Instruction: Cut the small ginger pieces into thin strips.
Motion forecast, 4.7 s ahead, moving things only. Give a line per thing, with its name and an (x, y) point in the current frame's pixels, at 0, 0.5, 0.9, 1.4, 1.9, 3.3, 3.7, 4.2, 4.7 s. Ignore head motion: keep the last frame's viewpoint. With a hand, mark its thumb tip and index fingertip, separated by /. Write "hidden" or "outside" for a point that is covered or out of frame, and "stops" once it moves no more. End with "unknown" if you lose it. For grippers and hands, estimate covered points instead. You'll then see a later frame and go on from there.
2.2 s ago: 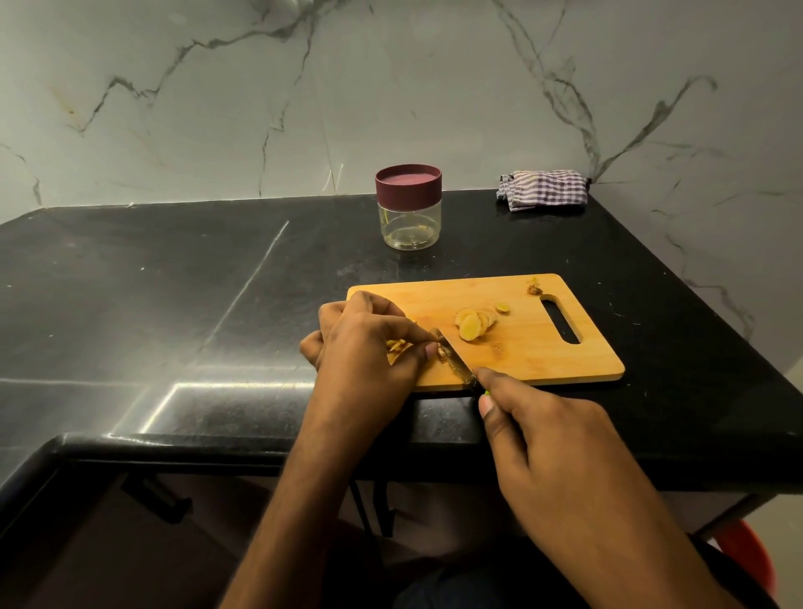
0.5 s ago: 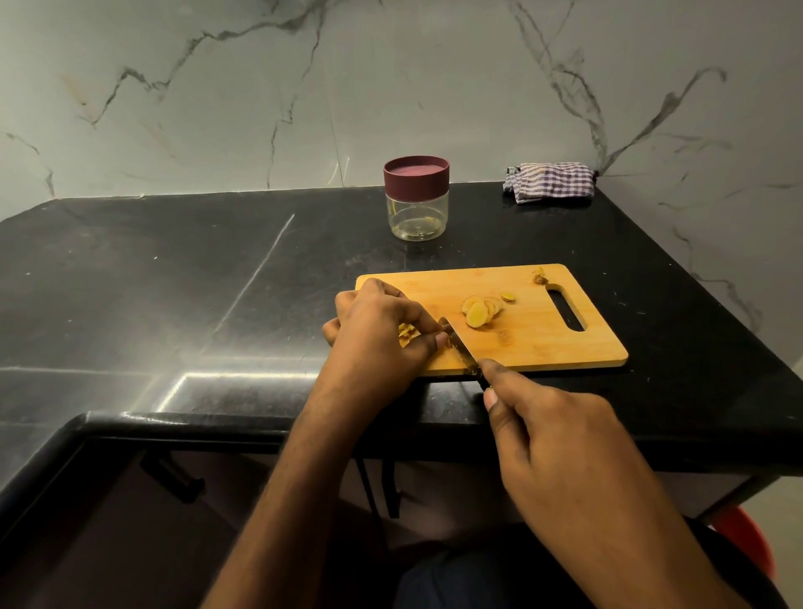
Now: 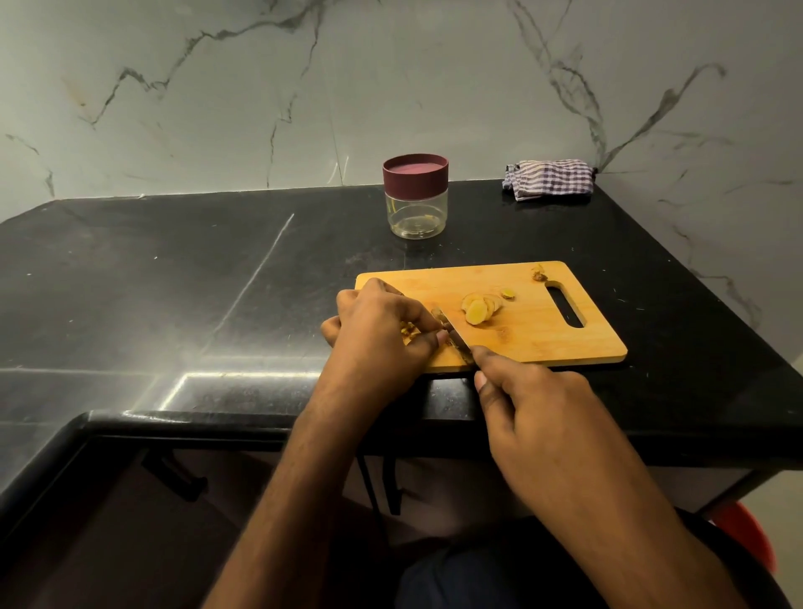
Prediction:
small knife with green handle: (465, 353) (473, 369) (471, 363) (487, 349) (472, 359) (502, 338) (494, 337) (480, 318) (519, 309)
small ginger piece: (447, 338) (450, 340) (451, 341) (446, 340) (447, 337) (467, 346) (435, 328) (423, 329) hidden
left hand: (452, 329)/(443, 334) (455, 331)/(449, 338) (452, 330)/(448, 336) (448, 330)/(445, 331) (449, 327)/(446, 326) (468, 332)/(461, 322) (443, 320)/(434, 319) (424, 303)/(426, 301) (489, 308)/(468, 294)
right hand: (473, 361)/(460, 318) (481, 379)/(471, 327) (479, 369)/(466, 321) (493, 358)/(482, 298) (480, 366)/(470, 308) (517, 359)/(499, 312) (506, 354)/(488, 311) (494, 341)/(478, 301) (533, 335)/(518, 294)

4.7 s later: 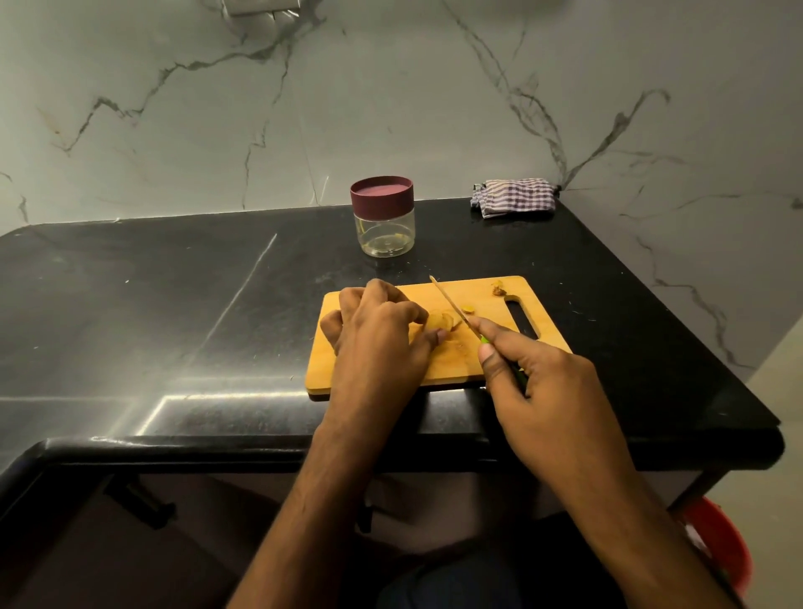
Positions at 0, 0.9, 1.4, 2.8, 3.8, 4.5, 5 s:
small knife with green handle: (469, 324) (451, 363) (445, 368) (444, 364) (446, 361) (429, 359) (450, 377)
wide ginger slice: (434, 324) (410, 345) stops
left hand: (447, 323)/(429, 310) (403, 329)/(403, 320) (416, 338)/(408, 331) (405, 332)/(405, 309) (408, 337)/(402, 329) (416, 339)/(412, 331) (411, 339)/(409, 324)
right hand: (482, 348)/(468, 310) (459, 380)/(446, 340) (455, 380)/(442, 338) (456, 389)/(440, 327) (449, 381)/(434, 333) (436, 362)/(423, 326) (469, 393)/(449, 334)

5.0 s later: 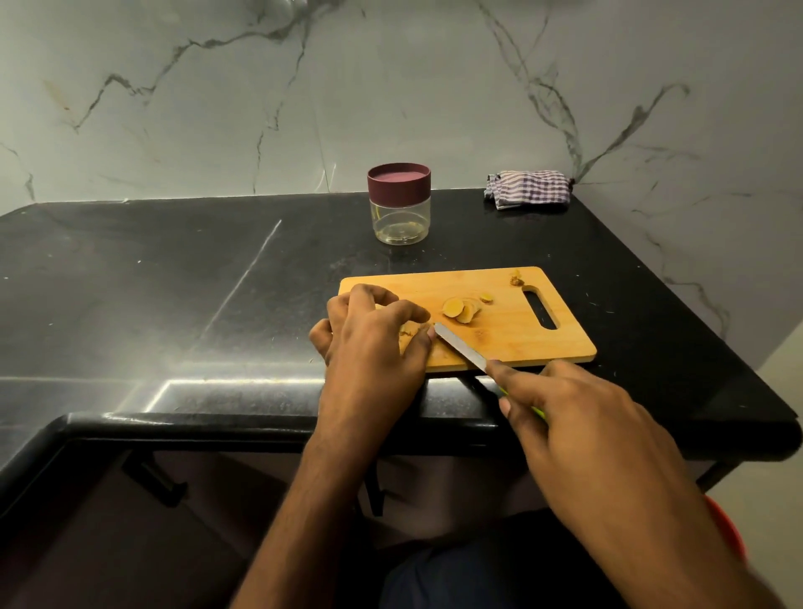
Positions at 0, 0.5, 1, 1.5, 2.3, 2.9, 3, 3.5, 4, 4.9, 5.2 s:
small knife with green handle: (478, 362) (489, 352) (476, 353) (482, 354) (475, 355) (466, 343) (471, 340) (469, 357) (469, 360) (485, 364) (477, 374)
left hand: (432, 326)/(430, 311) (423, 324)/(425, 311) (446, 326)/(431, 318) (434, 321)/(432, 311) (431, 318)/(428, 308) (422, 316)/(414, 288) (421, 315)/(420, 297) (437, 327)/(431, 322) (439, 332)/(433, 325) (432, 320)/(431, 300) (434, 326)/(430, 329)
right hand: (497, 378)/(477, 319) (503, 367)/(485, 314) (493, 366)/(475, 312) (500, 363)/(481, 315) (488, 364)/(473, 319) (478, 349)/(462, 310) (482, 348)/(467, 311) (481, 364)/(464, 318) (477, 363)/(460, 317) (499, 376)/(476, 318) (487, 382)/(461, 319)

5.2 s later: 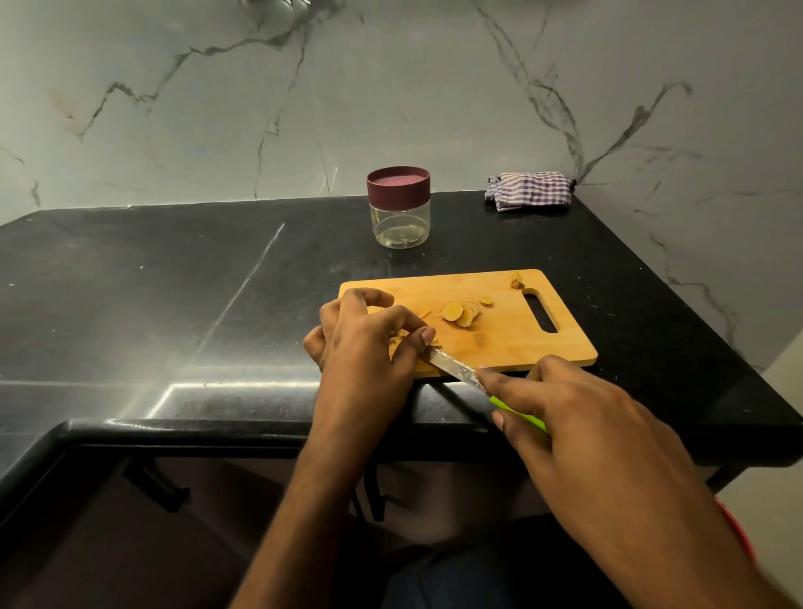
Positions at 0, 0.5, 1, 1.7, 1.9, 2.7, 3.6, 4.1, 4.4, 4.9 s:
small knife with green handle: (474, 379) (480, 362) (465, 362) (472, 380) (488, 376) (474, 371) (471, 379) (480, 363) (465, 373) (455, 360)
left hand: (433, 330)/(429, 333) (402, 320)/(396, 317) (436, 335)/(427, 335) (435, 335)/(427, 335) (434, 337)/(425, 333) (431, 336)/(426, 334) stops
right hand: (485, 388)/(458, 324) (489, 373)/(473, 324) (475, 363)/(461, 320) (481, 383)/(465, 335) (499, 382)/(478, 324) (486, 372)/(470, 331) (481, 380)/(463, 333) (487, 373)/(474, 327) (475, 374)/(463, 362) (460, 358)/(452, 352)

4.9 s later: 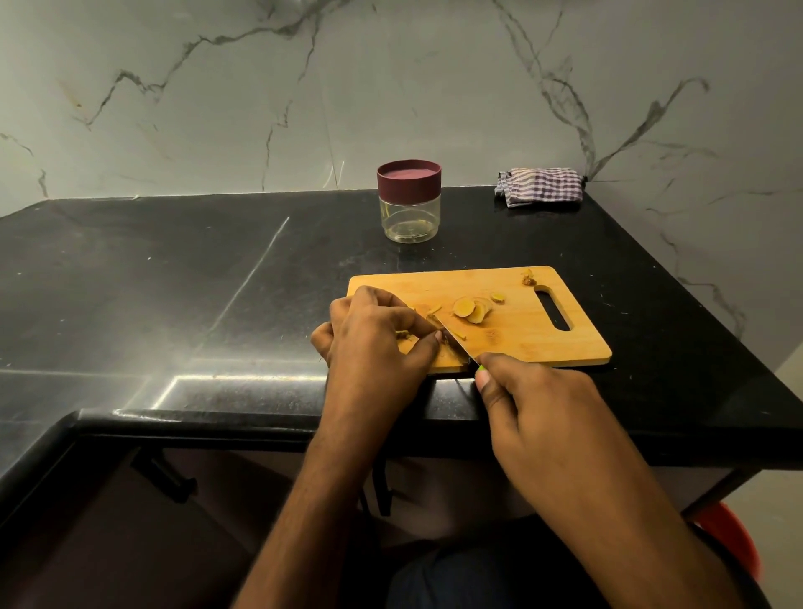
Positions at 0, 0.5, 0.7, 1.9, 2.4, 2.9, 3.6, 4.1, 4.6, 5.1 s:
small knife with green handle: (469, 357) (491, 379) (493, 379) (480, 363) (501, 373) (495, 370) (502, 367) (443, 354) (445, 347) (469, 334)
left hand: (444, 332)/(438, 336) (444, 333)/(437, 335) (443, 332)/(436, 333) (439, 327)/(432, 324) (437, 324)/(429, 323) (438, 318)/(439, 308) (395, 297)/(402, 295) (384, 306)/(386, 292) (421, 323)/(359, 264) (434, 327)/(392, 278)
right hand: (475, 354)/(465, 348) (500, 384)/(482, 345) (501, 384)/(486, 344) (495, 366)/(478, 339) (513, 381)/(494, 328) (503, 379)/(485, 319) (513, 376)/(495, 361) (445, 356)/(436, 323) (448, 349)/(436, 303) (492, 348)/(475, 287)

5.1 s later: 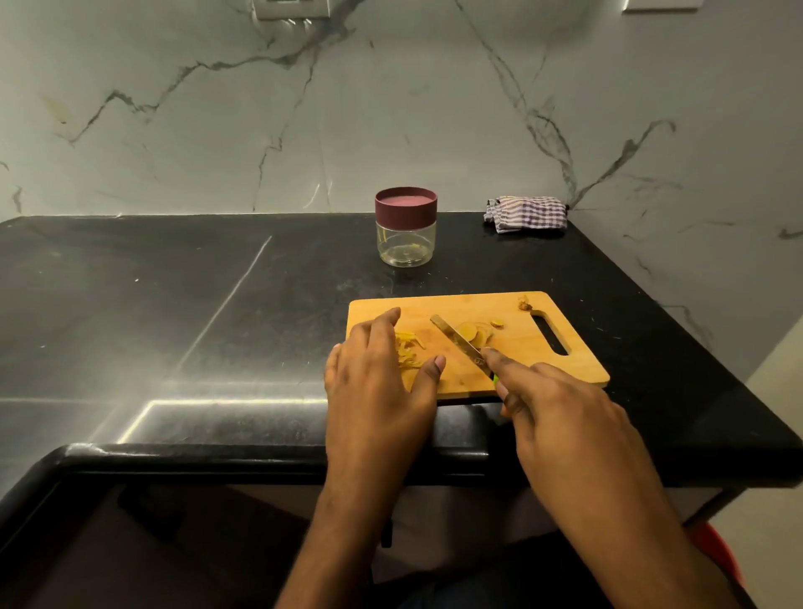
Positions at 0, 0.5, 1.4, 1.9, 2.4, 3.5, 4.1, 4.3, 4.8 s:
small knife with green handle: (479, 360) (523, 346) (531, 351) (516, 375) (519, 386) (524, 389) (519, 388) (531, 400) (534, 400)
round ginger slice: (465, 331) (467, 332) (448, 357) (459, 360) (459, 360) (467, 365) (469, 365) (466, 366) (472, 362)
left hand: (441, 352)/(398, 304) (478, 331)/(458, 287) (471, 351)/(454, 333) (457, 352)/(452, 344) (460, 351)/(449, 323) (468, 356)/(473, 348) (465, 356)/(466, 345) (467, 358)/(470, 351) (465, 359)/(490, 338)
right hand: (502, 374)/(484, 315) (531, 360)/(521, 317) (546, 364)/(531, 327) (536, 400)/(514, 354) (530, 410)/(504, 367) (535, 416)/(510, 371) (528, 408)/(504, 374) (544, 430)/(515, 381) (547, 421)/(521, 368)

